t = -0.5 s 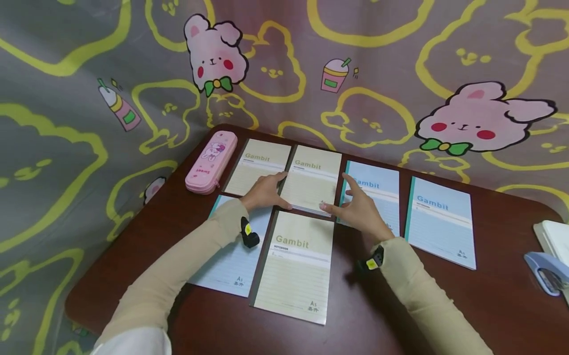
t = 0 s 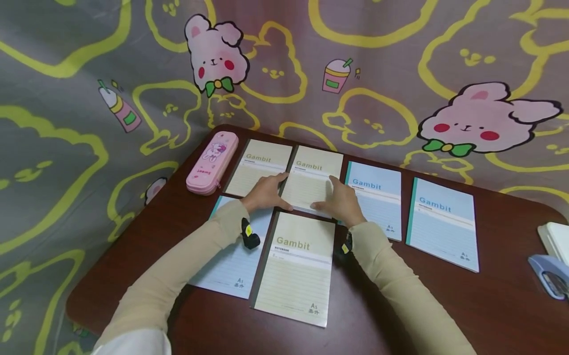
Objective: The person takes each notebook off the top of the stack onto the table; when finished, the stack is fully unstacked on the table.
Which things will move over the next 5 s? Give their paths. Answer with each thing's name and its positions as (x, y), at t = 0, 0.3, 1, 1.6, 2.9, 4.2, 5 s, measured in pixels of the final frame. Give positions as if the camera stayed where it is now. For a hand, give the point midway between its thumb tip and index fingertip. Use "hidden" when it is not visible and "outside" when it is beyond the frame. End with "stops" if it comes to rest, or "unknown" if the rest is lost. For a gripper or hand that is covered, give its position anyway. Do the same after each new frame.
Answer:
beige Gambit notebook: (312, 180) (313, 181) (314, 178) (320, 177) (352, 204) (373, 289) (371, 289)
right hand: (321, 190) (321, 196) (327, 187) (335, 186) (375, 220) (401, 318) (395, 321)

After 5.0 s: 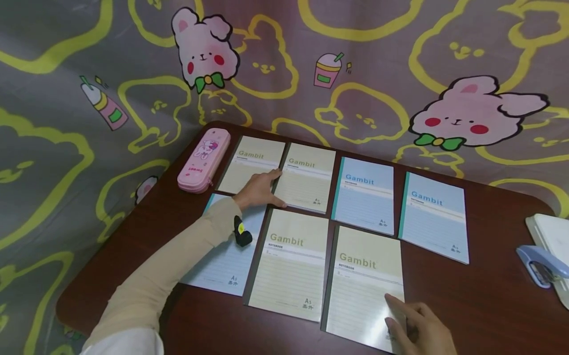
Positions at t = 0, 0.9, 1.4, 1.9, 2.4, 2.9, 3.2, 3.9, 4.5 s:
beige Gambit notebook: (305, 177) (305, 177) (305, 177) (305, 177) (307, 178) (308, 176) (309, 174) (324, 176) (358, 201)
right hand: (388, 314) (350, 200) (320, 185) (315, 192) (319, 190) (322, 183) (325, 181) (346, 187) (385, 215)

